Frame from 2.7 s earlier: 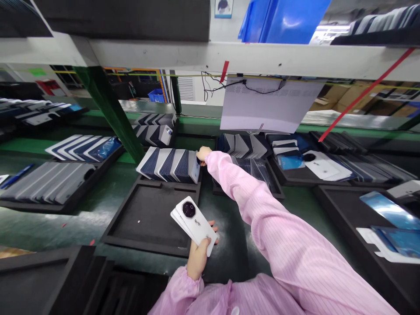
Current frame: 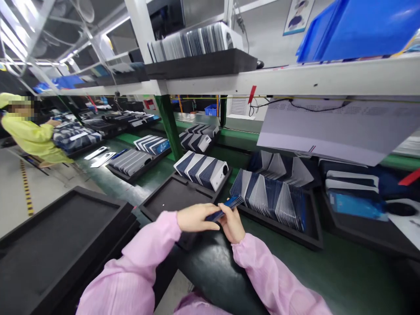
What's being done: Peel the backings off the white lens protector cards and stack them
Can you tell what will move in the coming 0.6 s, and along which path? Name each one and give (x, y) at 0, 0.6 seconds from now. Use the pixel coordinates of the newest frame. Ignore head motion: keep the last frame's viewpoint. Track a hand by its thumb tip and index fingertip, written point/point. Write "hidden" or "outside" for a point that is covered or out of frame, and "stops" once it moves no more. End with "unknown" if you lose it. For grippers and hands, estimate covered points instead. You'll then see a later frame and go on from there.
stack of white phone-shaped cards with blue backing: (223, 210) (209, 226)
right hand: (219, 205)/(224, 197) (209, 216)/(210, 209)

